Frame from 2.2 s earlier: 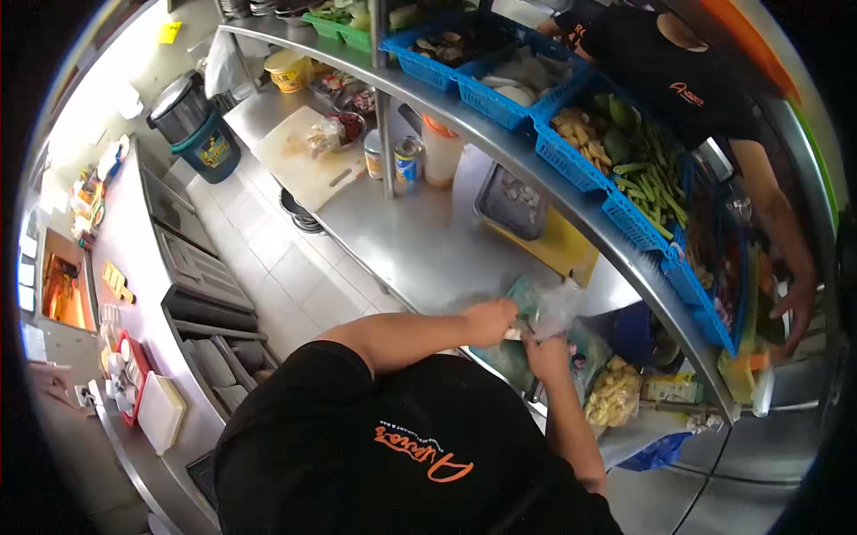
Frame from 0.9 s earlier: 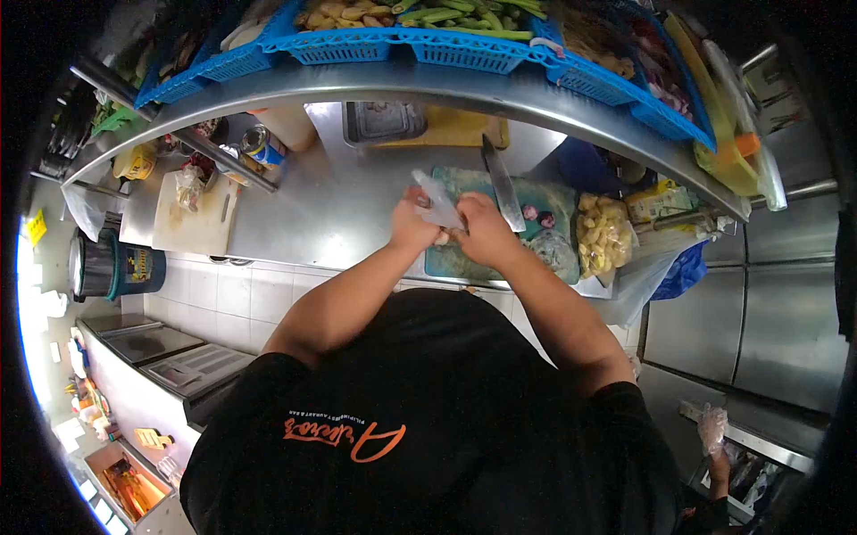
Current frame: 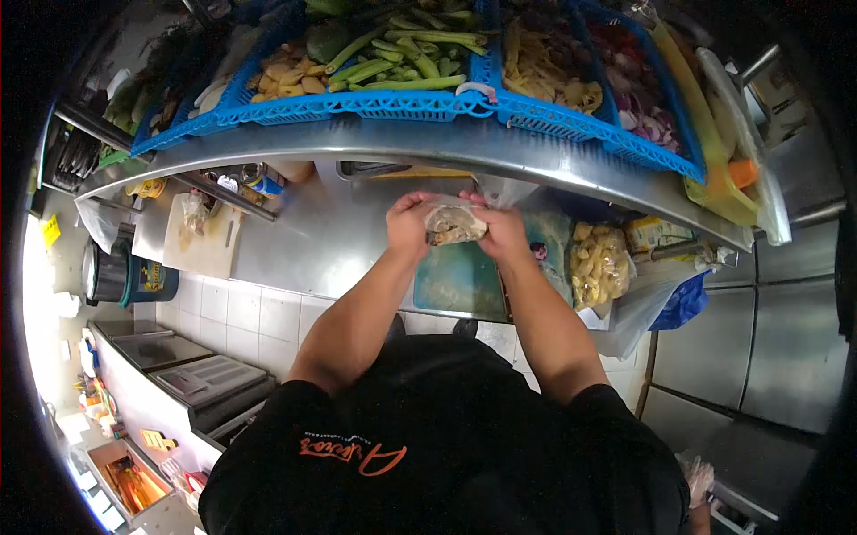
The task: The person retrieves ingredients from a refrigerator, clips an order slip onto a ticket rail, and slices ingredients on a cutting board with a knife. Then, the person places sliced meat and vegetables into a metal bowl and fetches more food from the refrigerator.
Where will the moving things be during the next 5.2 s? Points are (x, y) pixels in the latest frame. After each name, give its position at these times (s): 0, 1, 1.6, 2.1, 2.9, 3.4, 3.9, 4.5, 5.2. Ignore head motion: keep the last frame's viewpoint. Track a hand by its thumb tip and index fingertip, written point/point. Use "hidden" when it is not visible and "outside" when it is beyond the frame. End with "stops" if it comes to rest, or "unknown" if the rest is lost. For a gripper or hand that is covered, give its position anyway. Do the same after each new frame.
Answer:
clear plastic bag: (453, 217) (450, 218) (545, 260) (697, 394) hidden hidden hidden hidden hidden
pork belly meat: (454, 226) (465, 249) (525, 306) (521, 280) (448, 235) (401, 262) (455, 268) stops
large kitchen knife: (490, 238) (490, 238) (490, 238) (490, 238) (490, 238) (494, 231) (504, 275) (492, 290) (484, 289)
left hand: (431, 201)/(429, 195) (428, 204)/(433, 200) (502, 300)/(524, 288) (499, 299)/(512, 272) (438, 260)/(432, 233) (394, 284)/(393, 256) (440, 284)/(451, 257) (521, 245)/(520, 217) (517, 256)/(526, 223)
right hand: (474, 207)/(473, 199) (472, 210)/(466, 203) (573, 244)/(572, 234) (682, 382)/(681, 381) (624, 359)/(625, 358) (498, 282)/(510, 266) (503, 324)/(510, 322) (510, 322)/(511, 316) (495, 317)/(497, 318)

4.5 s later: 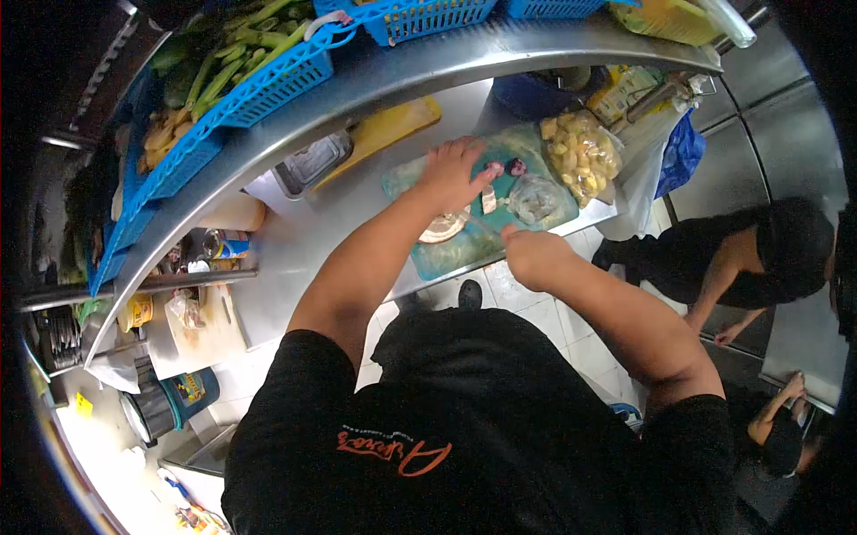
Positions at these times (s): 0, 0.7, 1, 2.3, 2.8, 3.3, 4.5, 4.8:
large kitchen knife: (487, 227) (481, 230) (477, 219) (465, 232) (459, 222) (453, 229) (473, 181) hidden
left hand: (493, 170)/(478, 143) (495, 183)/(487, 146) (492, 170)/(484, 129) (470, 193)/(468, 155) (470, 179)/(466, 144) (452, 191)/(445, 154) (222, 359)/(219, 358) (73, 374)/(70, 375)
right hand: (521, 250)/(519, 243) (505, 253)/(507, 252) (515, 251)/(513, 243) (488, 263)/(491, 260) (495, 257)/(496, 246) (478, 264)/(481, 260) (411, 299)/(407, 289) (290, 329)/(285, 315)

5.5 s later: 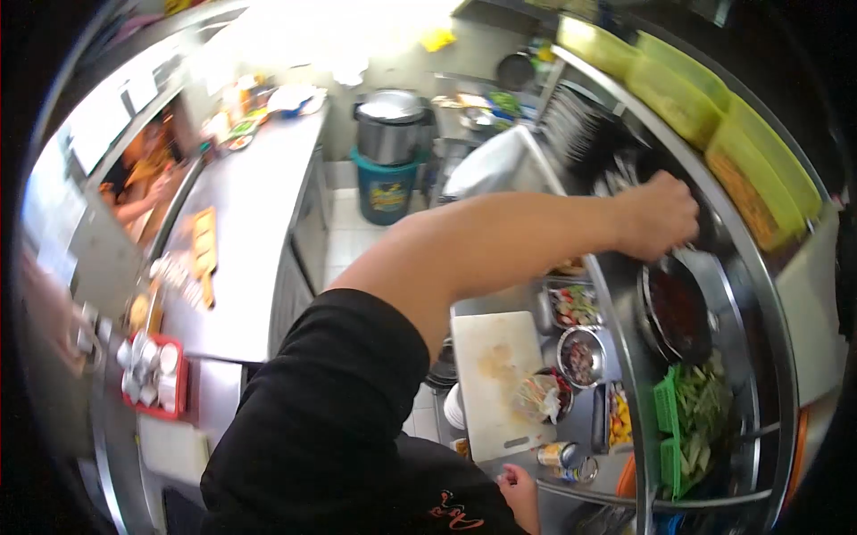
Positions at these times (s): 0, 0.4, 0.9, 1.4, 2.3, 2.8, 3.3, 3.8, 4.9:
round metal bowl: hidden (563, 325) (444, 441) (415, 427) (384, 414) (364, 430) (433, 467) (496, 487) outside
left hand: (671, 244)/(671, 237) (534, 387)/(534, 375) (420, 494)/(421, 486) (347, 436)/(346, 433) (322, 412)/(322, 418) (346, 433)/(345, 433) (392, 446)/(396, 446) (487, 472)/(486, 463) outside
right hand: (500, 479)/(507, 469) (517, 440)/(513, 423) (480, 455)/(479, 436) (442, 462)/(452, 436) (406, 454)/(422, 428) (375, 464)/(389, 428) (440, 499)/(459, 482) outside outside

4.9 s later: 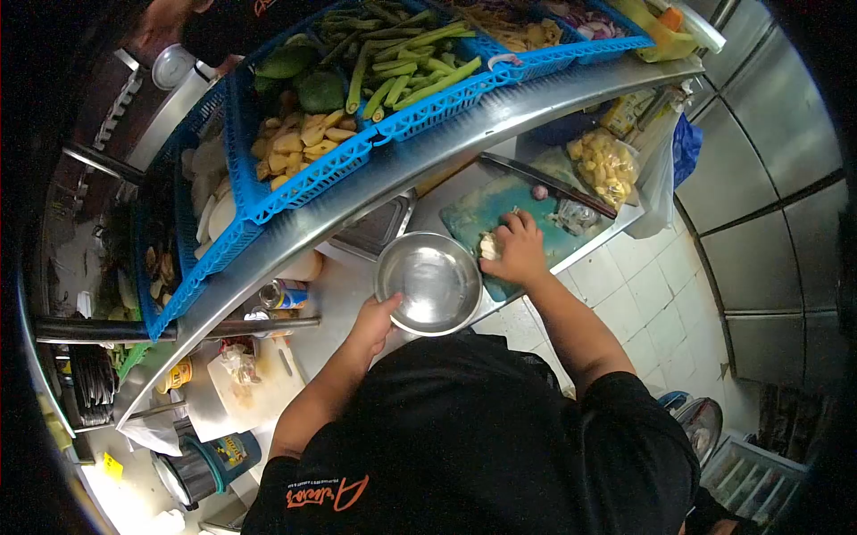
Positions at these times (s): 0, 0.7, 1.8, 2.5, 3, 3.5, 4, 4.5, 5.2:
pork belly meat: (491, 246) (491, 247) (502, 249) (497, 245) (492, 248) (486, 236) (366, 292) (339, 311) (316, 353)
round metal bowl: (428, 284) (424, 287) (416, 298) (413, 298) (416, 299) (427, 291) (406, 284) (362, 309) (327, 333)
left hand: (399, 294)/(402, 293) (396, 301)/(399, 301) (387, 315)/(392, 314) (387, 314)/(391, 314) (389, 316)/(392, 315) (398, 307)/(400, 305) (380, 310)/(383, 299) (341, 338)/(345, 327) (287, 359)/(301, 345)
right hand: (488, 261)/(500, 233) (486, 261)/(499, 236) (514, 238)/(530, 202) (501, 267)/(511, 208) (492, 274)/(493, 228) (479, 265)/(484, 231) (398, 296)/(379, 266) (365, 326)/(355, 310) (404, 31)/outside

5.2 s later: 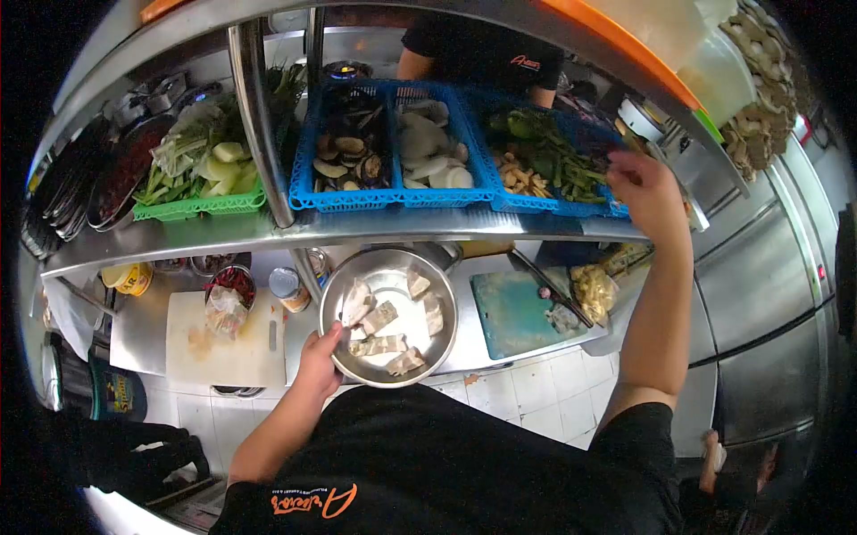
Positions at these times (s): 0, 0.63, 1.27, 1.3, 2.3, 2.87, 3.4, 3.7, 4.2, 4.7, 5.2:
pork belly meat: (388, 325) (387, 327) (462, 311) (463, 311) (469, 333) (479, 315) (488, 311) (498, 307) stops
round metal bowl: (388, 317) (390, 316) (468, 305) (469, 305) (484, 316) (485, 305) (492, 299) (502, 297) stops
handful of green beans: hidden hidden (596, 137) (600, 138) (508, 321) (483, 315) (492, 308) (501, 306) stops
red tomato pieces: hidden hidden hidden hidden hidden hidden hidden hidden (545, 261) (509, 299) (509, 298)
left hand: (338, 322)/(348, 318) (339, 317)/(344, 316) (418, 284)/(419, 295) (419, 285)/(419, 295) (433, 298)/(444, 308) (435, 288)/(432, 293) (443, 279)/(442, 286) (457, 280)/(455, 287) (455, 284)/(460, 287) stops
right hand: (611, 179)/(613, 161) (587, 144)/(578, 122) (595, 147)/(592, 125) (598, 150)/(595, 127) (519, 317)/(502, 289) (629, 152)/(634, 146) (620, 153)/(622, 151) (618, 148)/(619, 146) (616, 200)/(611, 192) (630, 185)/(623, 178) (629, 190)/(624, 184)

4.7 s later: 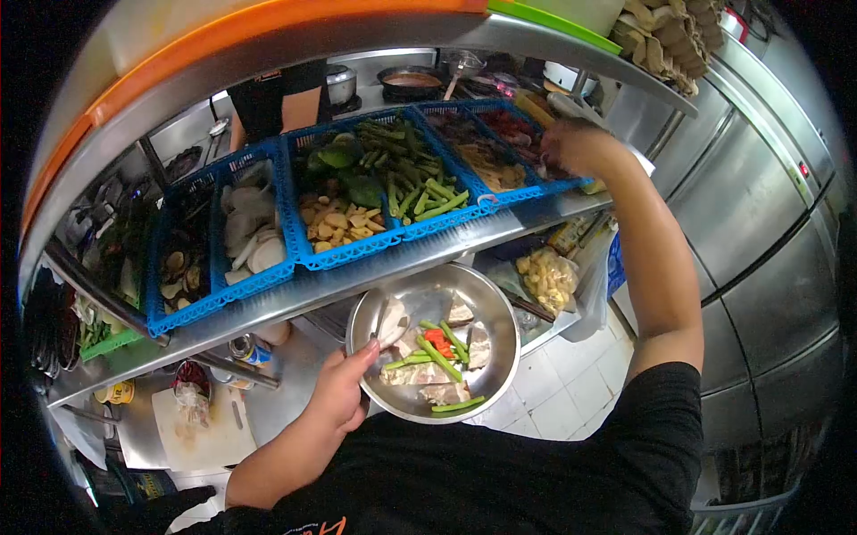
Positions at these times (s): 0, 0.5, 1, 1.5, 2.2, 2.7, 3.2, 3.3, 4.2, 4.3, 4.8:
pork belly meat: (430, 358) (428, 359) (433, 359) (428, 362) (385, 398) (363, 394) (352, 393) (359, 396) (346, 396) (328, 405) (298, 422)
round metal bowl: (434, 342) (432, 346) (434, 344) (432, 347) (388, 381) (364, 381) (352, 381) (355, 380) (347, 385) (330, 396) (298, 410)
handful of green beans: (437, 356) (437, 355) (440, 356) (432, 358) (379, 407) (359, 405) (346, 402) (355, 424) (343, 423) (325, 433) (288, 441)
red tomato pieces: (439, 342) (438, 341) (440, 341) (446, 354) (396, 390) (374, 392) (360, 389) (364, 389) (358, 389) (342, 403) (303, 420)
red onion pieces: hidden hidden (560, 157) (439, 340) (396, 381) (373, 383) (360, 379) (361, 375) (368, 395) (352, 407) (311, 421)
white radish slices: hidden hidden hidden hidden hidden (286, 232) (292, 257) (340, 397) (343, 368) (329, 380) (294, 403)
left hand: (373, 341)/(388, 338) (375, 343)/(385, 339) (374, 344)/(381, 340) (376, 346)/(385, 340) (317, 381)/(337, 378) (296, 381)/(314, 384) (285, 371)/(299, 376) (285, 372)/(302, 375) (274, 386)/(290, 375) (257, 396)/(273, 383) (237, 412)/(241, 396)
right hand: (559, 154)/(550, 147) (558, 160)/(551, 155) (561, 167)/(555, 155) (495, 271)/(478, 253) (283, 195)/(266, 168) (300, 216)/(279, 216) (282, 224)/(272, 210) (300, 211)/(285, 200) (334, 259)/(325, 231) (425, 370)/(403, 344) (410, 323)/(416, 315)

